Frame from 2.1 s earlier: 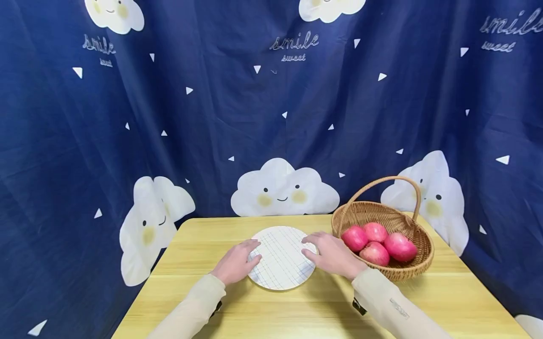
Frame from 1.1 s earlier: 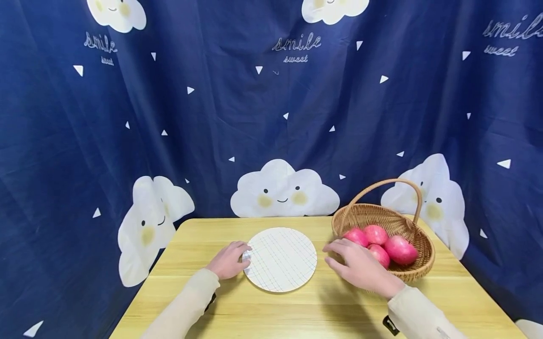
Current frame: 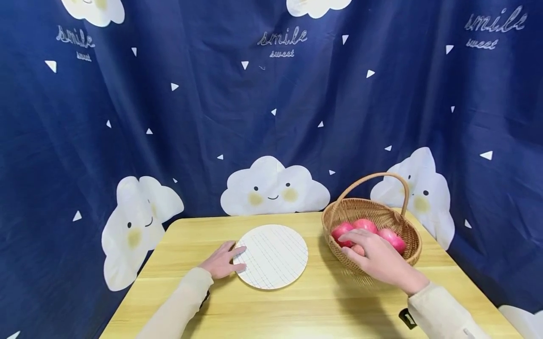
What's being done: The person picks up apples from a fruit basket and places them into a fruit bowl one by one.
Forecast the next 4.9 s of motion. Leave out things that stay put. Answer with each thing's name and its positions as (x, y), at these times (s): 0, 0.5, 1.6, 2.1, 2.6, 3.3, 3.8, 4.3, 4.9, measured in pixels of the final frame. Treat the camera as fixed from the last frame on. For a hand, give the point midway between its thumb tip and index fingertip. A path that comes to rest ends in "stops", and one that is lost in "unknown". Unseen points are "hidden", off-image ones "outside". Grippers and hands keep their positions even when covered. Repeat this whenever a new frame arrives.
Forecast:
right hand: (340, 246) (348, 236) (354, 201) (358, 196) (363, 194) (358, 210) (354, 219) (350, 227) (357, 232)

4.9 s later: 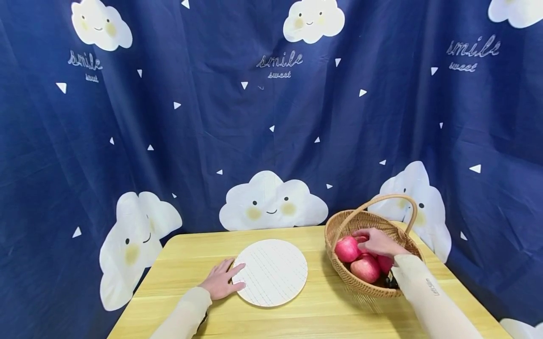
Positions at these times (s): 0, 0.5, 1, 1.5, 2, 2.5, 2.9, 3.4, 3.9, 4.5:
red apple: (364, 245) (364, 245) (364, 245) (368, 244) (370, 243) (369, 242) (369, 240) (369, 239) (368, 236) (370, 234)
right hand: (355, 243) (358, 245) (362, 242) (363, 243) (363, 241) (362, 240) (363, 235) (362, 231) stops

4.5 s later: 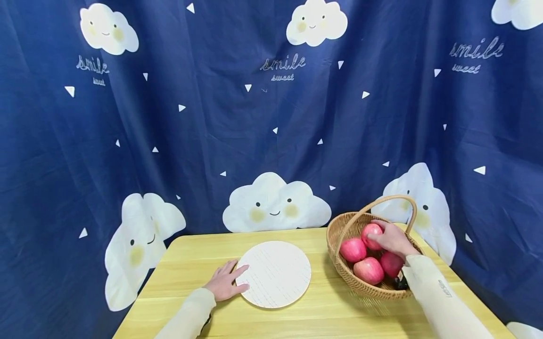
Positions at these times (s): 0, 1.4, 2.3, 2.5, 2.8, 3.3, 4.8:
red apple: (373, 235) (374, 225) (375, 230) (375, 232) (373, 236) (365, 244) (320, 255)
right hand: (367, 230) (368, 218) (369, 226) (368, 228) (366, 231) (358, 241) (313, 253)

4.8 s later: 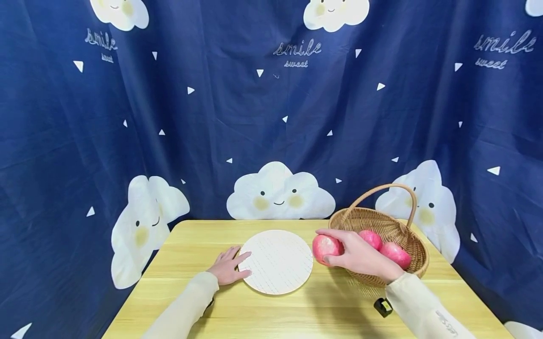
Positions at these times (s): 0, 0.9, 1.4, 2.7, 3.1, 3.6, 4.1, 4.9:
red apple: (327, 249) (307, 242) (297, 242) (279, 237) (273, 237) (268, 236) (267, 236) (262, 238)
right hand: (319, 246) (301, 239) (291, 239) (274, 236) (267, 236) (263, 235) (262, 235) (258, 237)

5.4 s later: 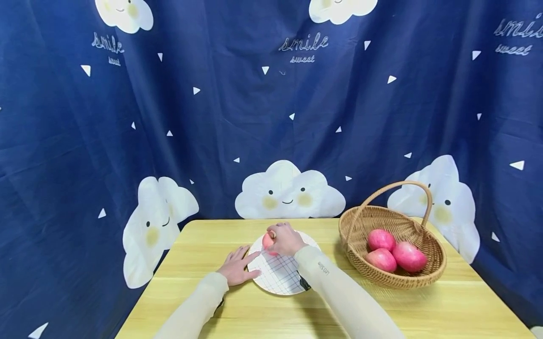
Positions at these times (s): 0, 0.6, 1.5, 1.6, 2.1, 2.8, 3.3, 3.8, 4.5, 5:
right hand: (265, 241) (267, 240) (275, 244) (277, 245) (293, 248) (320, 248) (338, 241) (365, 232) (375, 216) (374, 212)

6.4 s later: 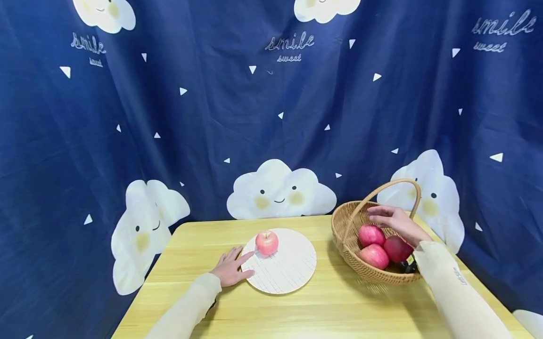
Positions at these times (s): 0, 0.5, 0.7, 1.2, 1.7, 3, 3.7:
right hand: (369, 215) (370, 223) (368, 226) (370, 234) stops

